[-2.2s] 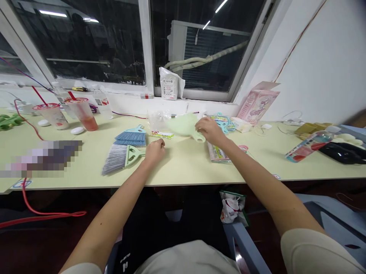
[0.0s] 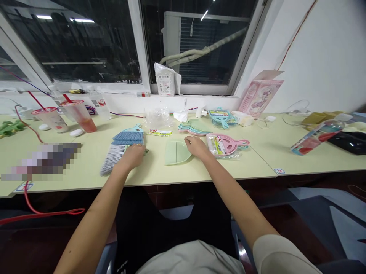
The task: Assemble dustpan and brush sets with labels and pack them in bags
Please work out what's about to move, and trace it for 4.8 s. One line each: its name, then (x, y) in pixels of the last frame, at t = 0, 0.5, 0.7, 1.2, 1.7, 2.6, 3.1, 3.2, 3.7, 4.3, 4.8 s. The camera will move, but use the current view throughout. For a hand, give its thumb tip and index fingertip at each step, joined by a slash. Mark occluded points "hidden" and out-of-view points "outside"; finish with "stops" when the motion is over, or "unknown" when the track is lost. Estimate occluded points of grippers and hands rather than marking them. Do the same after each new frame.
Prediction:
green plastic dustpan: (178, 153) (179, 153) (183, 157) (179, 157) (175, 145) (175, 144) (176, 145) (176, 145) (185, 155) (189, 155) (189, 155)
green brush with grey bristles: (119, 156) (150, 141) (173, 143) (177, 151) (175, 142) (175, 139) (176, 141) (176, 140) (182, 148) (186, 148) (186, 148)
left hand: (141, 154)/(145, 154) (171, 139)/(177, 136) (193, 144)/(199, 141) (167, 138)/(170, 136) (170, 134)/(166, 135) (169, 133)/(167, 136) unknown
right hand: (187, 141)/(184, 141) (198, 126)/(193, 133) (199, 126)/(196, 133) (187, 141)/(193, 147) (188, 140)/(190, 145) (191, 136)/(190, 136) (190, 137)/(192, 136) (190, 137)/(192, 135) (196, 137)/(196, 135) (203, 133)/(202, 135) (202, 134)/(202, 135)

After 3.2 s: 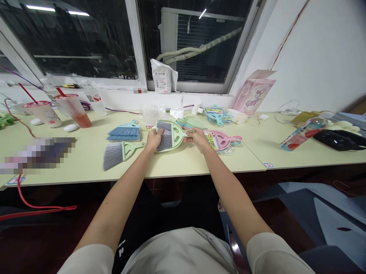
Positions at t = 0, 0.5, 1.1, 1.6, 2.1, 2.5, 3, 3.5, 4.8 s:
green plastic dustpan: (171, 140) (179, 150) (183, 150) (183, 150) (181, 148) (181, 146) (178, 146) (178, 145) (175, 143)
green brush with grey bristles: (171, 135) (177, 143) (181, 143) (180, 143) (179, 141) (180, 140) (176, 140) (177, 139) (175, 138)
left hand: (164, 129)/(162, 133) (159, 133)/(161, 131) (165, 138)/(168, 137) (164, 138)/(168, 139) (168, 135)/(173, 133) (170, 138)/(174, 137) (152, 129)/(157, 127) (166, 139)/(164, 138) (162, 134)/(163, 135)
right hand: (185, 132)/(187, 131) (190, 132)/(191, 131) (197, 129)/(197, 130) (196, 130)/(196, 131) (195, 131)/(195, 131) (193, 132)/(193, 132) (193, 133)/(193, 132) (194, 131)/(194, 130) (190, 134)/(190, 132)

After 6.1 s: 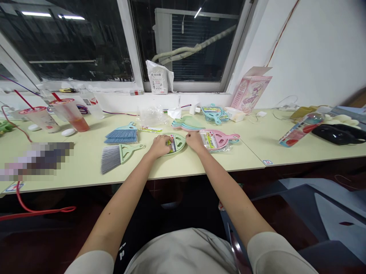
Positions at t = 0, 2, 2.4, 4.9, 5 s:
green plastic dustpan: (177, 148) (178, 151) (197, 147) hidden (138, 143)
green brush with grey bristles: (177, 143) (177, 149) (196, 144) hidden (136, 141)
yellow printed label card: (172, 143) (173, 148) (193, 143) hidden (135, 140)
clear plastic bag: hidden (149, 132) (161, 138) (174, 137) (174, 137)
left hand: (169, 146)/(173, 143) (148, 145)/(149, 138) (155, 149)/(157, 143) unknown
right hand: (186, 138)/(187, 138) (192, 135)/(191, 141) (208, 135)/(207, 143) (185, 129)/(185, 131) (185, 128)/(185, 131)

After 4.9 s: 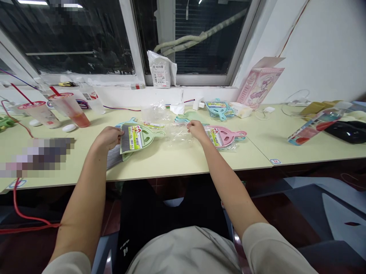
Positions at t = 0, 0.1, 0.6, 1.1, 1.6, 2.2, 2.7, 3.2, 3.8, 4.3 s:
green plastic dustpan: hidden (139, 140) (142, 137) (151, 134) (162, 132) (169, 136) (169, 136) (169, 142) (174, 154) (174, 153)
green brush with grey bristles: hidden (138, 138) (140, 135) (150, 133) (160, 130) (167, 134) (168, 135) (168, 141) (173, 152) (173, 150)
yellow printed label card: hidden (136, 138) (138, 135) (148, 133) (158, 130) (164, 134) (165, 135) (163, 141) (169, 150) (171, 147)
clear plastic bag: (176, 134) (177, 134) (176, 132) (172, 132) (172, 131) (173, 135) (173, 135) (168, 142) (172, 153) (173, 153)
right hand: (189, 126)/(188, 128) (188, 125)/(188, 128) (187, 120)/(188, 125) (185, 121)/(187, 126) (188, 122)/(188, 124) (186, 128)/(186, 125) (187, 130)/(187, 126) (183, 139)/(186, 137) (175, 137)/(167, 126) (185, 135)/(180, 137)

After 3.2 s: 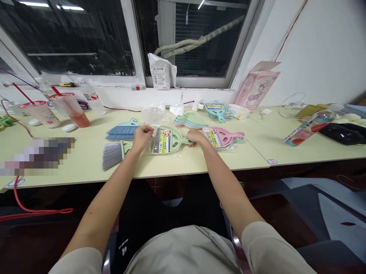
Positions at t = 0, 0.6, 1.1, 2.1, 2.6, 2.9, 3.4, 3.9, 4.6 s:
green plastic dustpan: (169, 142) (174, 154) stops
green brush with grey bristles: (168, 141) (173, 152) stops
yellow printed label card: (164, 141) (169, 150) (171, 147) (173, 148) (170, 149) stops
clear plastic bag: (169, 142) (172, 153) stops
left hand: (153, 133)/(154, 131) (168, 136)/(174, 132) (166, 144)/(164, 140) (165, 146)/(169, 146) (165, 146)/(170, 149) (165, 145)/(169, 147) (167, 145)/(168, 147) (168, 146)/(166, 146) (162, 147)/(163, 146)
right hand: (183, 139)/(186, 138) (175, 137)/(168, 126) (185, 136)/(180, 138) (183, 137)/(181, 140) (177, 144)/(173, 148) (172, 143)/(172, 147) (173, 144)/(173, 147) (173, 145)/(174, 147) (178, 142)/(177, 142)

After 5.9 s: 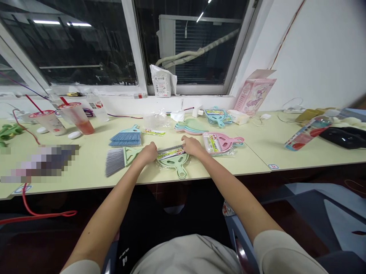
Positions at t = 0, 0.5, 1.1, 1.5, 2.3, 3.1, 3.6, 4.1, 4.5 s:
green plastic dustpan: (174, 159) (174, 154) (191, 145) (220, 140) (216, 142) (219, 141) stops
green brush with grey bristles: (173, 157) (173, 152) (189, 145) (219, 139) (215, 141) (217, 140) stops
yellow printed label card: (172, 154) (171, 151) (184, 144) (214, 140) stops
clear plastic bag: (173, 159) (173, 154) (189, 146) (219, 141) (215, 143) (218, 141) stops
green plastic dustpan: (193, 124) (193, 124) (193, 124) (193, 124) (193, 124) (193, 124) (194, 125) (185, 110) (168, 146)
left hand: (154, 153)/(156, 150) (154, 151)/(154, 152) (155, 141)/(157, 140) (158, 142)/(159, 142) (156, 142)/(157, 140) (157, 146)/(157, 145) (157, 147)/(158, 146) (156, 147)/(157, 146) (153, 145)/(151, 143)
right hand: (184, 145)/(182, 141) (177, 148)/(184, 144) (207, 147)/(197, 134) (236, 139)/(228, 133) (219, 136)/(210, 132) (182, 138)/(177, 134) (180, 125)/(180, 125) (178, 118)/(174, 120) (189, 156)/(186, 159)

